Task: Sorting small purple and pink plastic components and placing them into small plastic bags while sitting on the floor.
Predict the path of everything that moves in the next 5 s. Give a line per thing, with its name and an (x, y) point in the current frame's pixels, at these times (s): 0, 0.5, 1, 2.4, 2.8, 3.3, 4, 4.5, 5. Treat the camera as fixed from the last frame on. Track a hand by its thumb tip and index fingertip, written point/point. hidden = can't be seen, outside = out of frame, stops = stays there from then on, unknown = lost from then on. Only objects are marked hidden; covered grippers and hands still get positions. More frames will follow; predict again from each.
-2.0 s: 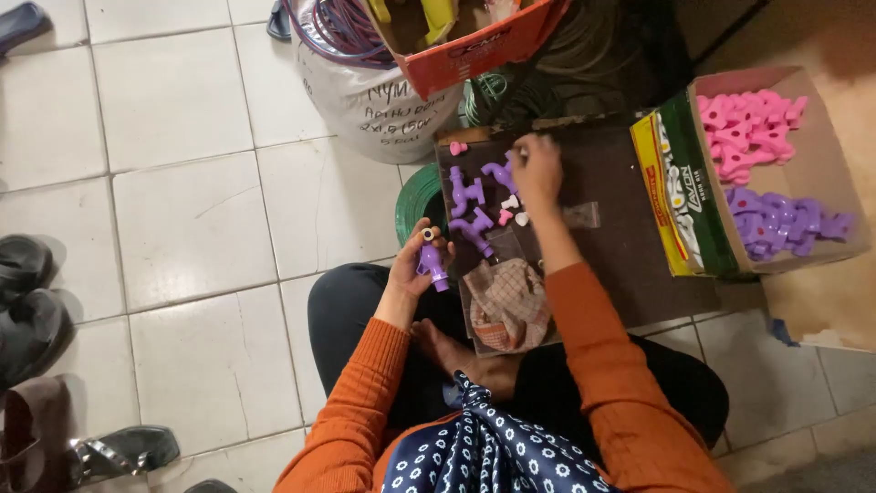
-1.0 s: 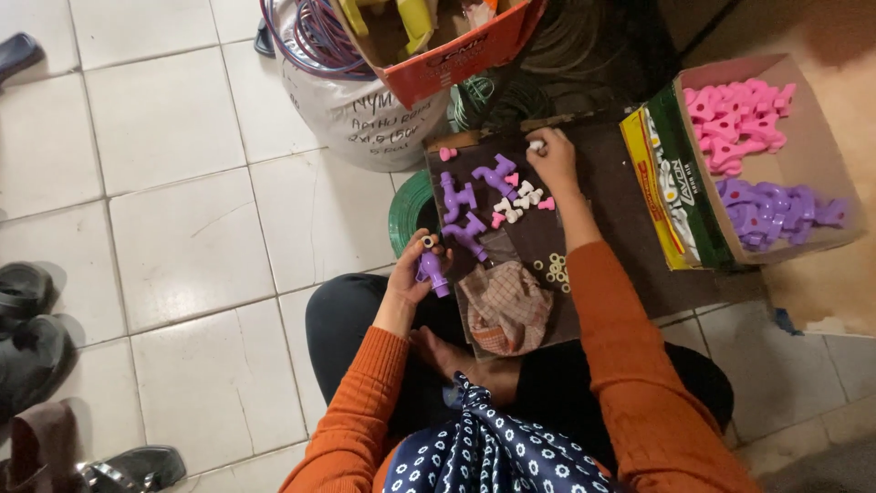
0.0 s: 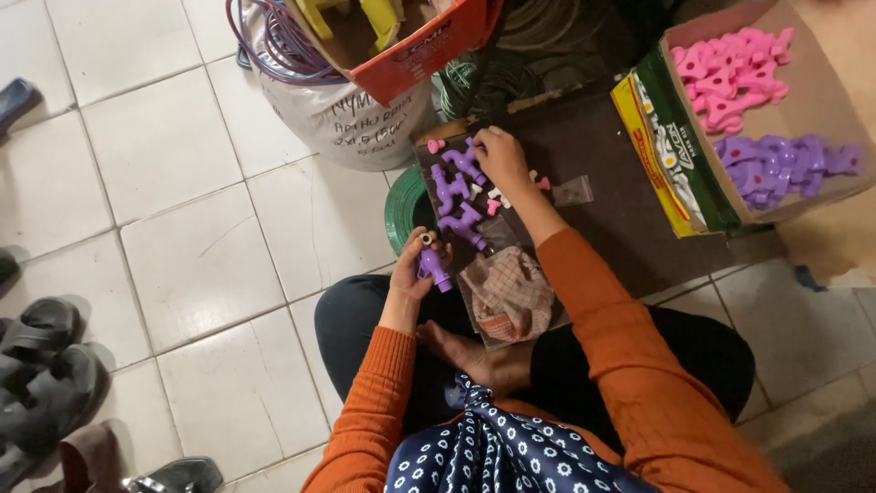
purple plastic tap: (434, 264) (458, 287) (438, 307) (461, 320) (447, 315) (451, 306) (524, 222) (518, 225) (511, 229)
small clear plastic bags: (571, 190) (571, 190) (558, 207) (584, 152) (528, 128) (526, 136) stops
left hand: (420, 242)/(424, 230) (462, 260)/(466, 254) (445, 282)/(446, 273) (474, 297)/(482, 277) (459, 289)/(467, 266) (460, 281)/(467, 260) (549, 219)/(553, 210) (524, 227)/(523, 220) (516, 218)/(522, 211)
right hand: (474, 152)/(474, 145) (469, 269)/(465, 259) (566, 209)/(562, 194) (580, 157)/(599, 140) (537, 137)/(559, 121) (517, 177)/(515, 163) (536, 303)/(539, 270) (542, 288)/(544, 263) (551, 225)/(554, 204)

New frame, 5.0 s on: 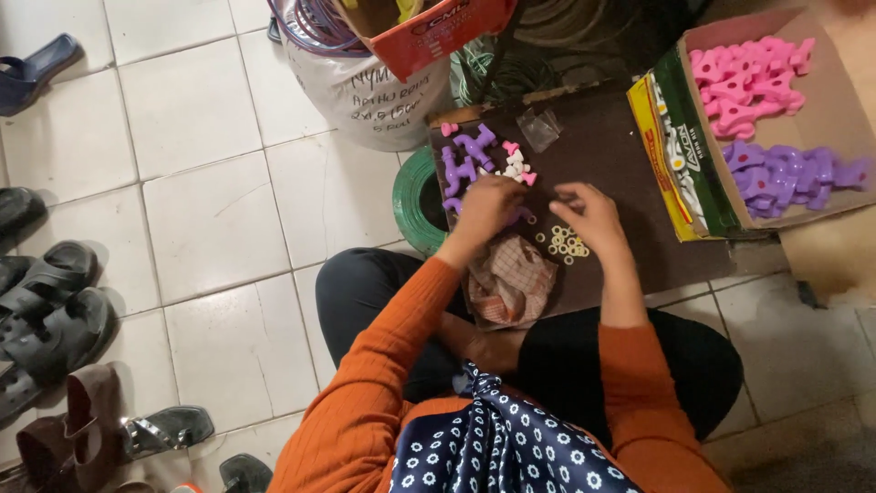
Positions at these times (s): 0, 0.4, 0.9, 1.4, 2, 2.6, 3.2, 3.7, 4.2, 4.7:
small clear plastic bags: (539, 129) (539, 129) (539, 129) (539, 129) (539, 129) (528, 132) (547, 146) (508, 164) (502, 180) (502, 180)
small pink plastic piece: (449, 129) (449, 129) (449, 129) (449, 129) (449, 129) (449, 129) (489, 130) hidden hidden hidden
left hand: (519, 202)/(525, 195) (414, 210)/(415, 195) (426, 218)/(427, 204) (440, 218)/(441, 199) (441, 198)/(441, 181) (434, 166)/(436, 148) (492, 143)/(490, 128) (487, 173)/(491, 169) (446, 209)/(442, 209) (460, 209)/(454, 194)
right hand: (551, 209)/(557, 190) (472, 222)/(465, 197) (461, 216)/(464, 197) (453, 183)/(451, 154) (451, 171)/(450, 144) (527, 142)/(530, 127) (551, 141)/(555, 134) (509, 166)/(513, 148) (565, 190)/(565, 183) (500, 264)/(512, 231)

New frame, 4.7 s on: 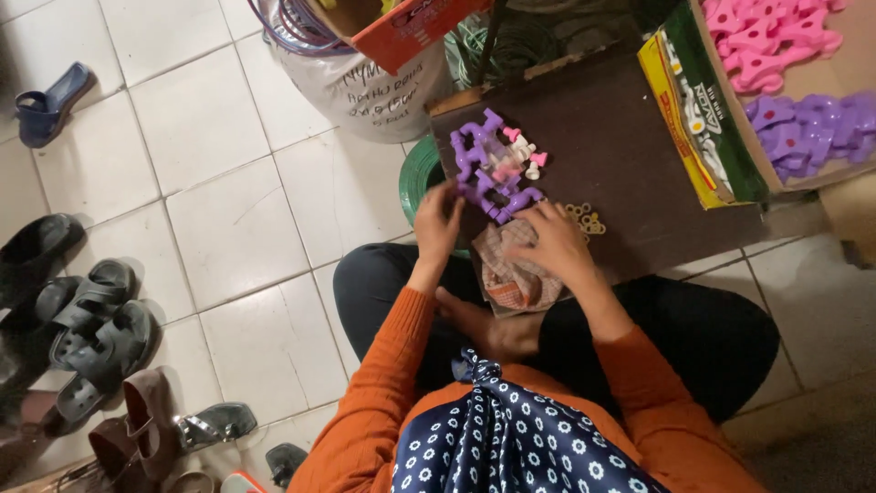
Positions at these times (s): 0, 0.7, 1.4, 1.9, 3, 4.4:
purple plastic tap: (467, 156) (452, 154) (536, 247) (504, 248) (509, 250) (582, 128)
left hand: (462, 199)/(455, 184) (455, 166)/(441, 146) (548, 264)/(541, 244) (528, 277)/(510, 219) (509, 267)/(516, 251) (578, 128)/(577, 117)
right hand: (508, 252)/(518, 217) (553, 257)/(538, 236) (554, 209)/(540, 205) (514, 273)/(510, 233) (511, 250)/(506, 231) (559, 235)/(561, 212)

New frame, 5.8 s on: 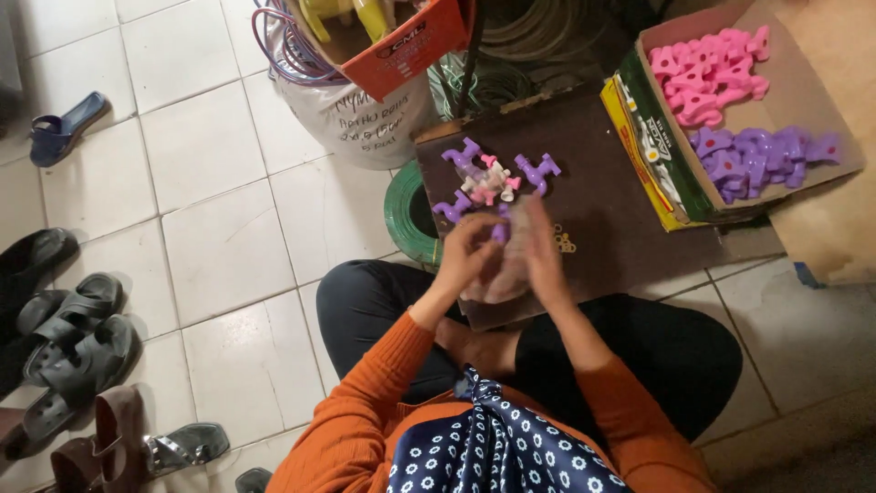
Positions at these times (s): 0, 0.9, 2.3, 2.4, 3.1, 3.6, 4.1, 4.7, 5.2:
purple plastic tap: (498, 230) (477, 244) (492, 229) (493, 226) (564, 137) (541, 140) (533, 142) stops
purple plastic tap: (453, 208) (453, 208) (453, 208) (453, 208) (453, 208) (453, 208) (460, 214) (468, 235) (476, 237)
checked pinkish cloth: (505, 260) (493, 276) (501, 285) (500, 285) (506, 282) (509, 276) (499, 277) (495, 265) (499, 263)
left hand: (502, 246)/(505, 222) (472, 238)/(459, 211) (489, 243)/(479, 234) (491, 241)/(481, 232) (558, 140)/(562, 113) (542, 143)/(535, 124) (451, 207)/(440, 189) (470, 253)/(465, 231) (475, 250)/(467, 229)
right hand: (530, 234)/(534, 201) (505, 231)/(497, 215) (491, 246)/(497, 235) (488, 263)/(502, 229) (515, 263)/(519, 239) (508, 251)/(527, 226) (518, 263)/(514, 238) (507, 239)/(518, 216) (517, 229)/(516, 226)

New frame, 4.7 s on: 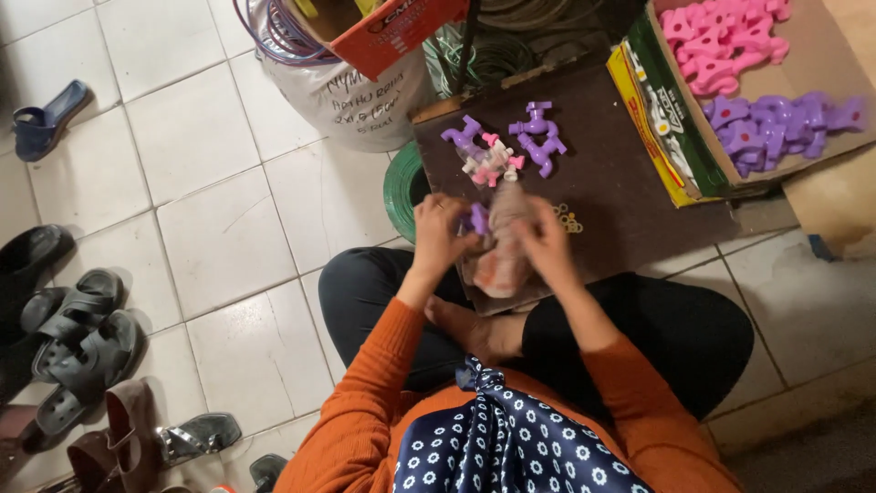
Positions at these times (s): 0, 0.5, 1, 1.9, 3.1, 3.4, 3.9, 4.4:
purple plastic tap: (474, 219) (482, 222) (494, 216) (472, 220) (534, 116) (543, 123) (529, 133) (529, 133)
purple plastic tap: (463, 136) (463, 136) (463, 136) (463, 136) (463, 136) (463, 136) (469, 132) (460, 118)
checked pinkish cloth: (502, 249) (505, 246) (510, 239) (522, 235) (523, 249) (532, 246) (512, 251) (510, 254)
left hand: (475, 236)/(470, 214) (481, 234)/(473, 214) (497, 240)/(483, 211) (477, 231)/(464, 210) (549, 121)/(526, 96) (555, 121)/(529, 102) (478, 126)/(458, 109) (466, 123)/(447, 100)
right hand: (514, 221)/(524, 197) (523, 211)/(522, 207) (520, 189)/(525, 171) (560, 197)/(570, 182) (537, 219)/(537, 205) stops

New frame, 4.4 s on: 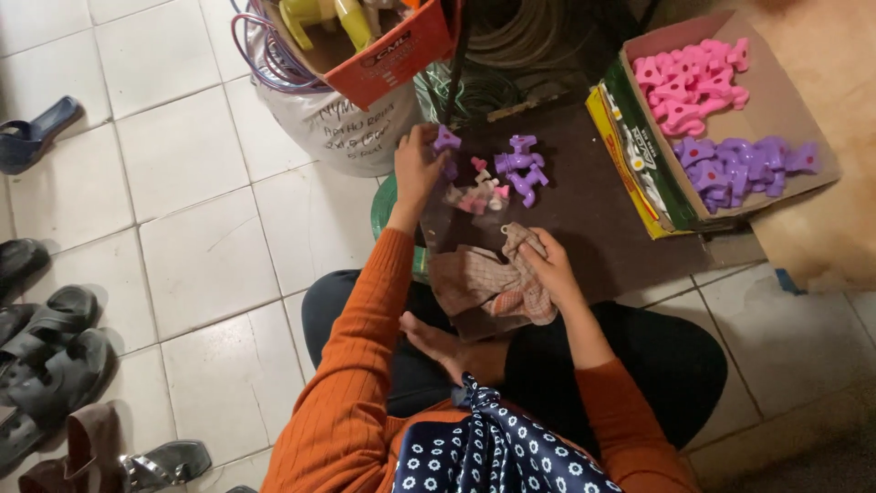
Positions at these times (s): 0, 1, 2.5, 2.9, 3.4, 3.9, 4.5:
purple plastic tap: (446, 148) (489, 281) (479, 263) (465, 266) (464, 258) (503, 189) (566, 157)
left hand: (452, 153)/(434, 130) (480, 277)/(492, 273) (483, 275)/(475, 264) (484, 269)/(466, 249) (471, 266)/(460, 249) (503, 195)/(487, 163) (560, 153)/(575, 141)
right hand: (520, 247)/(522, 231) (478, 251)/(483, 236) (498, 231)/(503, 218) (474, 248)/(473, 229) (490, 233)/(507, 221) (492, 270)/(501, 248) (491, 266)/(494, 239)

